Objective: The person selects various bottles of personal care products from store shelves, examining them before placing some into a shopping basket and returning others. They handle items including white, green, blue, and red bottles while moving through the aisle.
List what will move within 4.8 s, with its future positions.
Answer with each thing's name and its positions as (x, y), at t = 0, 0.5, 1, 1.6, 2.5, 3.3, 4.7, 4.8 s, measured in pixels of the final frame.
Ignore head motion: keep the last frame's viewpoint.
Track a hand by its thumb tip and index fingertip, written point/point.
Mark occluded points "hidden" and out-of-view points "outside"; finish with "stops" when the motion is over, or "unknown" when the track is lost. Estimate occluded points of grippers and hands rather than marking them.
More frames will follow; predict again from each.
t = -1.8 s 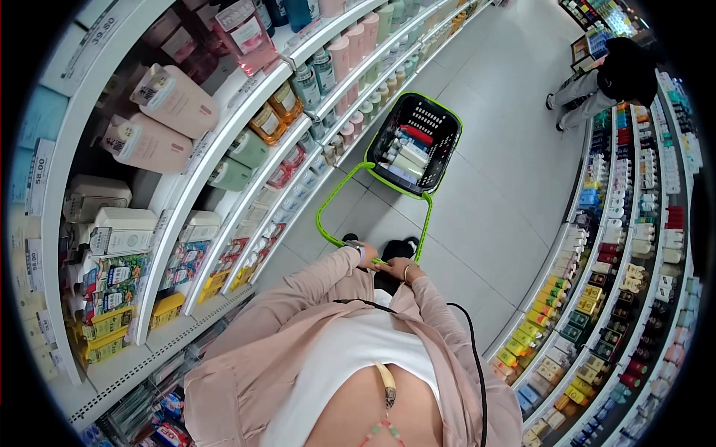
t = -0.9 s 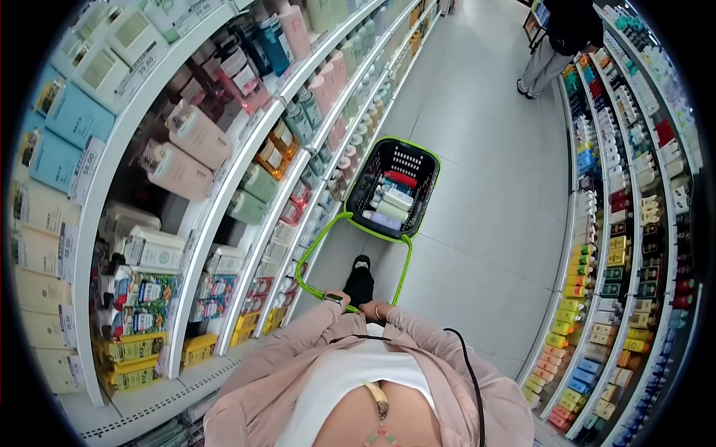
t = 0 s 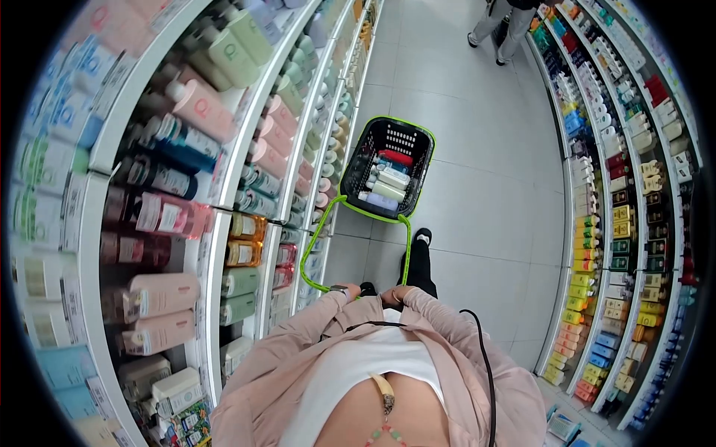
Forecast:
black shopping basket with green handle: (387, 168) (411, 118) (417, 90) (408, 106) stops
lavender pump bottle: (380, 201) (380, 201) (380, 201) (380, 201) (404, 173) (398, 124) (246, 26) (247, 27)
left hand: (356, 299)/(356, 294) (359, 238)/(358, 236) (369, 193)/(367, 193) (375, 210)/(371, 213) (387, 129)/(387, 128) (382, 72)/(376, 67) outside outside
right hand: (378, 304)/(377, 302) (433, 222)/(434, 223) (445, 179)/(444, 182) (426, 120)/(428, 125) (409, 126)/(410, 133) (408, 69)/(407, 75) outside outside

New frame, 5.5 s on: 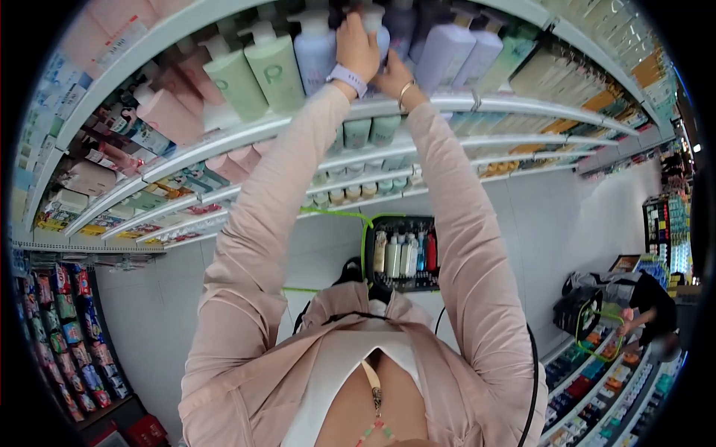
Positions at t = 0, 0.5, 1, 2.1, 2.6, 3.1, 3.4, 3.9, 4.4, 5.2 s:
lavender pump bottle: (375, 40) (368, 46) (362, 52) stops
pale green pump bottle: (393, 257) (393, 257) (393, 257) (393, 257) (392, 260) (408, 239) (401, 233) (315, 239) (219, 219) (233, 235)
left hand: (373, 35)/(356, 13) (373, 123)/(363, 94) (304, 299)/(304, 297) (384, 259)/(383, 257) (397, 247)/(390, 241) (411, 243)/(403, 227) (406, 225)/(391, 209) (308, 236)/(280, 213) (198, 222)/(180, 194) (226, 224)/(206, 208)
right hand: (359, 76)/(382, 54) (373, 89)/(388, 67) (383, 292)/(387, 291) (389, 276)/(388, 275) (397, 268)/(394, 270) (404, 260)/(402, 256) (416, 255)/(414, 251) (344, 265)/(350, 238) (269, 223)/(264, 218) (262, 244)/(259, 243)

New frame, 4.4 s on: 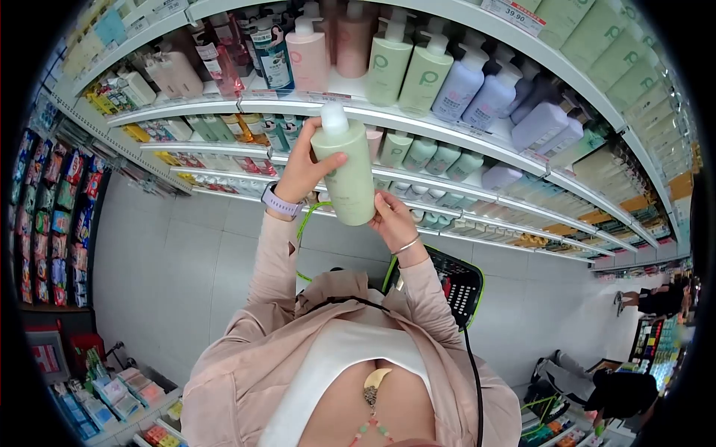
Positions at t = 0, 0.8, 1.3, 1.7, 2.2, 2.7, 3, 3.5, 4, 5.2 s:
pale green pump bottle: (346, 168) (327, 199) (330, 197) (338, 143) (345, 52) (351, 58) (355, 64) (357, 65) (360, 64) hidden
left hand: (347, 156)/(335, 124) (328, 179)/(309, 158) (331, 180)/(313, 158) (339, 133)/(317, 105) (350, 49)/(320, 19) (362, 53)/(338, 25) (364, 55)/(343, 28) (364, 50)/(346, 31) (350, 65)/(342, 40) (419, 335)/(419, 330)
right hand: (380, 195)/(371, 190) (344, 215)/(338, 214) (344, 216)/(342, 213) (344, 183)/(353, 171) (344, 89)/(362, 78) (352, 85)/(358, 76) (353, 86)/(355, 84) (358, 95)/(358, 90) (377, 221)/(369, 217) (446, 307)/(442, 305)

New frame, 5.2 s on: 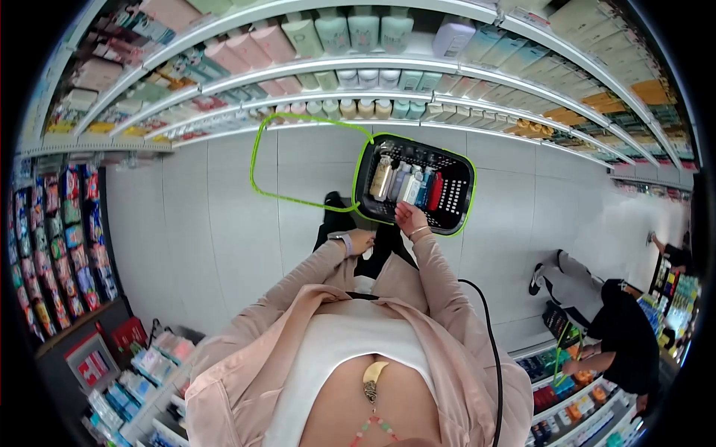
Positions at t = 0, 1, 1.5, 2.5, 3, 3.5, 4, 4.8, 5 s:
black shopping basket with green handle: (415, 184) (415, 184) (415, 184) (396, 171) (358, 170) (325, 148) (299, 148) (204, 165) (190, 173)
left hand: (370, 239)/(372, 232) (354, 221)/(356, 218) (339, 240)/(339, 236) (265, 292)/(266, 288) (253, 290)/(258, 292) (194, 209)/(198, 206) (176, 181)/(181, 179) (145, 193)/(148, 195) (148, 199)/(152, 200)
right hand: (406, 203)/(401, 201) (400, 226)/(397, 228) (398, 223)/(397, 226) (306, 189)/(308, 191) (260, 165)/(268, 167) (259, 144)/(253, 151) (240, 148)/(231, 159) (160, 175)/(163, 184) (143, 182)/(147, 184)

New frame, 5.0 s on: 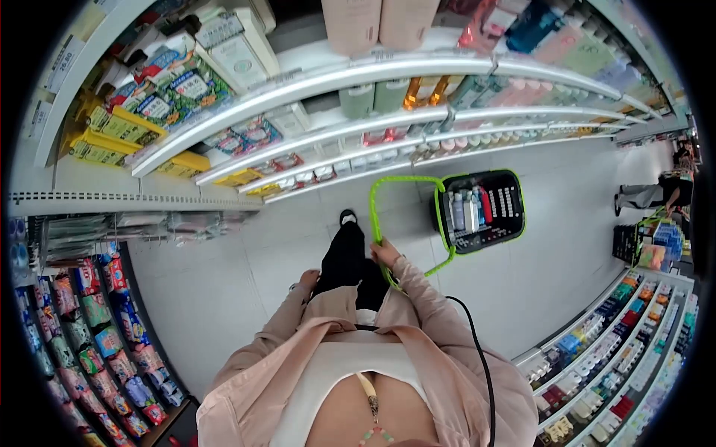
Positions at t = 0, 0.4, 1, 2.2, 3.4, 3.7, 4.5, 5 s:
black shopping basket with green handle: (480, 211) (433, 226) (382, 227) (375, 228) stops
white rectangular pump bottle: (471, 215) (471, 215) (471, 215) (381, 208) (316, 219) (261, 196) (293, 16) (299, 29)
left hand: (320, 272)/(322, 271) (300, 255)/(304, 258) (236, 272)/(225, 274) (381, 223)/(375, 217) (308, 203)/(293, 185) (235, 174)/(233, 148) outside outside
right hand: (368, 242)/(372, 244) (316, 278)/(313, 271) (374, 263)/(374, 261) (388, 238)/(385, 241) (356, 211)/(357, 194) (326, 199)/(328, 168) (304, 47)/(308, 28) (306, 47)/(310, 29)

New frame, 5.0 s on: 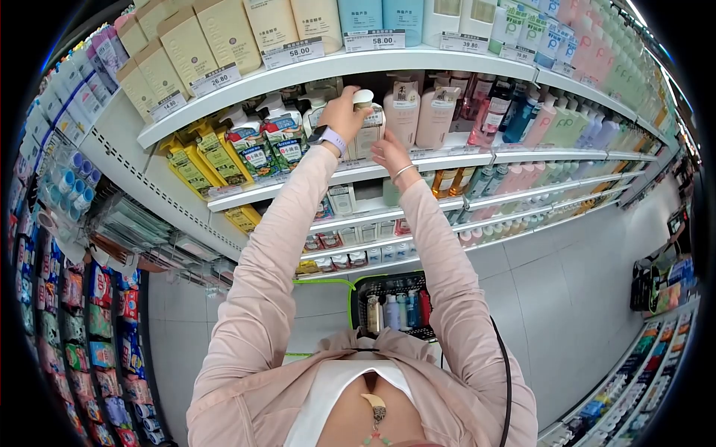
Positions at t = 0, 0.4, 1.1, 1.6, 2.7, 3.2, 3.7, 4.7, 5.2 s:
black shopping basket with green handle: (394, 305) (394, 305) (394, 305) (394, 305) (402, 312) (397, 308) (416, 308) (453, 306) (447, 308)
left hand: (371, 108)/(357, 92) (364, 98)/(351, 98) (339, 283)/(337, 272) (329, 352)/(329, 352) (284, 355)/(283, 351) (266, 357)/(259, 349) (291, 365)/(285, 354) (341, 380)/(337, 377) (368, 373)/(369, 368)
right hand: (375, 143)/(375, 131) (376, 145)/(383, 128) (417, 283)/(412, 280) (406, 351)/(405, 351) (410, 375)/(410, 376) (406, 364)/(405, 363) (429, 366)/(427, 367) (416, 369)/(416, 368) (408, 364)/(406, 363)

